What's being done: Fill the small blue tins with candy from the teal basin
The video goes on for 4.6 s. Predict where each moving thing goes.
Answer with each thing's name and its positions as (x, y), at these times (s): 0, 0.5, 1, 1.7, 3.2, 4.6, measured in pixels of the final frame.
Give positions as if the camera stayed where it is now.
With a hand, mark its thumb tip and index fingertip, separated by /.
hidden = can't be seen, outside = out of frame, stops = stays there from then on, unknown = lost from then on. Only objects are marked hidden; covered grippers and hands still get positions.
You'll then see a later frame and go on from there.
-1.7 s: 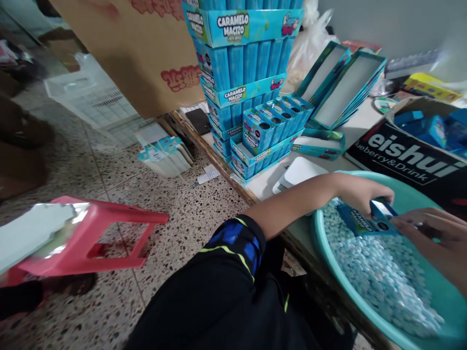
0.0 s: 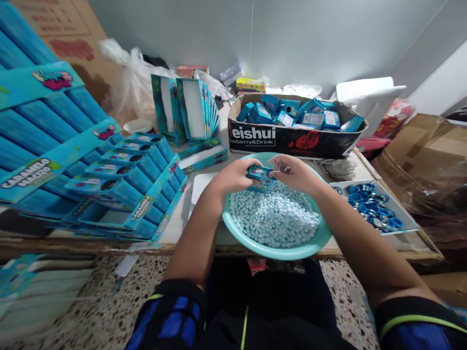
small blue candy tin: (259, 177) (259, 172) (230, 153) (199, 178) (206, 179) (206, 174)
small metal funnel: (282, 169) (284, 166) (268, 180) (249, 198) (260, 179) (255, 179)
left hand: (256, 183)/(264, 172) (255, 179)/(262, 165) (238, 162)/(225, 146) (203, 180)/(190, 168) (206, 184)/(188, 168) (214, 179)/(204, 164)

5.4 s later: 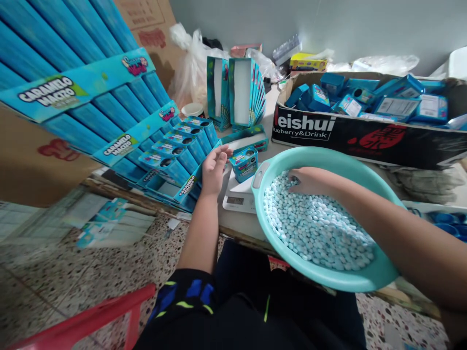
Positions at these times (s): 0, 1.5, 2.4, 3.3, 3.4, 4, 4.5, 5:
small blue candy tin: (245, 163) (268, 161) (241, 159) (241, 156) (241, 156) (241, 156) (243, 151) (265, 152)
left hand: (225, 152)/(228, 147) (259, 167)/(280, 164) (243, 167)/(234, 148) (266, 174)/(265, 168) (275, 159)/(272, 154) (251, 153)/(243, 134) (246, 160)/(243, 141) (261, 159)/(266, 145)

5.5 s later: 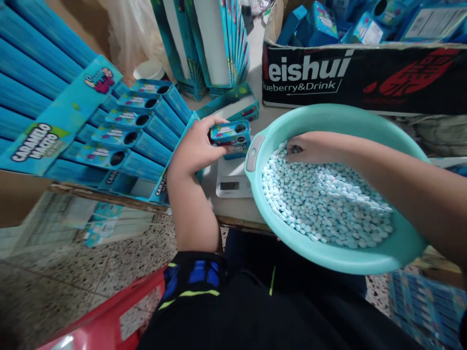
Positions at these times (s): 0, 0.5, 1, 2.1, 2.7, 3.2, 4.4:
small blue candy tin: (231, 139) (230, 140) (230, 140) (245, 121) (230, 136) (231, 136) (235, 130)
left hand: (239, 149)/(230, 123) (196, 98)/(205, 91) (208, 102)/(217, 99) (254, 137)/(251, 109) (233, 146)/(229, 122) (223, 124)/(212, 100) (259, 128)/(242, 117)

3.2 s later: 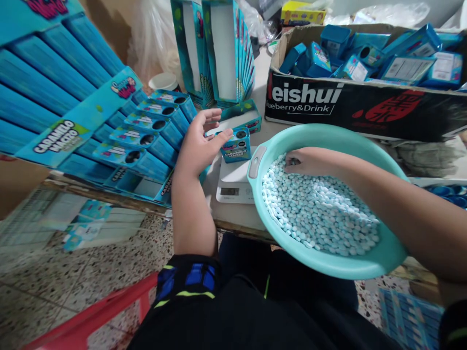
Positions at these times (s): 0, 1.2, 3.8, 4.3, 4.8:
small blue candy tin: (236, 145) (241, 139) (123, 194) stops
handful of blue round caps: hidden hidden (432, 202) (371, 200) (272, 197)
left hand: (231, 133)/(223, 112) (263, 140)/(248, 129) (169, 206)/(89, 229) (245, 225)/(251, 233) (260, 208)/(250, 181)

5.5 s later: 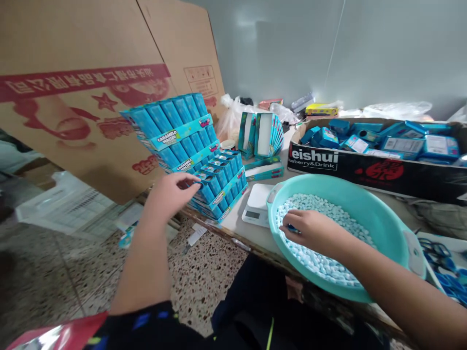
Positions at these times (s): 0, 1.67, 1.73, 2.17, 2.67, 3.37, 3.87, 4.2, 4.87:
handful of blue round caps: (292, 228) (284, 211) (284, 213) (282, 191) (279, 195) (268, 194) (283, 186) (298, 178) (329, 171)
left hand: (200, 186)/(200, 185) (298, 229)/(303, 218) (293, 223)/(296, 216) (207, 177)/(206, 177) (211, 183)/(205, 173) (254, 200)/(257, 188) (279, 208)/(284, 207) (216, 167)/(218, 168) (218, 174)/(215, 166)
right hand: (283, 229)/(288, 235) (264, 186)/(277, 197) (267, 185)/(278, 195) (272, 178)/(283, 185) (268, 185)/(277, 188) (257, 173)/(264, 184) (272, 180)/(278, 190) (299, 167)/(302, 177) (326, 165)/(326, 171)

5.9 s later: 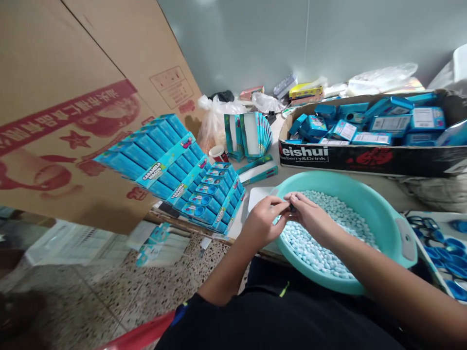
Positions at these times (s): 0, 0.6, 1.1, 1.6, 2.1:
handful of blue round caps: (292, 207) (313, 188) (288, 190) (218, 175) hidden
left hand: (286, 214)/(292, 203) (218, 183)/(222, 182) (225, 192)/(222, 182) (215, 183)/(218, 175) (219, 182)/(223, 178)
right hand: (287, 195)/(286, 202) (306, 183)/(304, 188) (283, 186)/(278, 195) (221, 176)/(220, 179) (224, 175)/(220, 179)

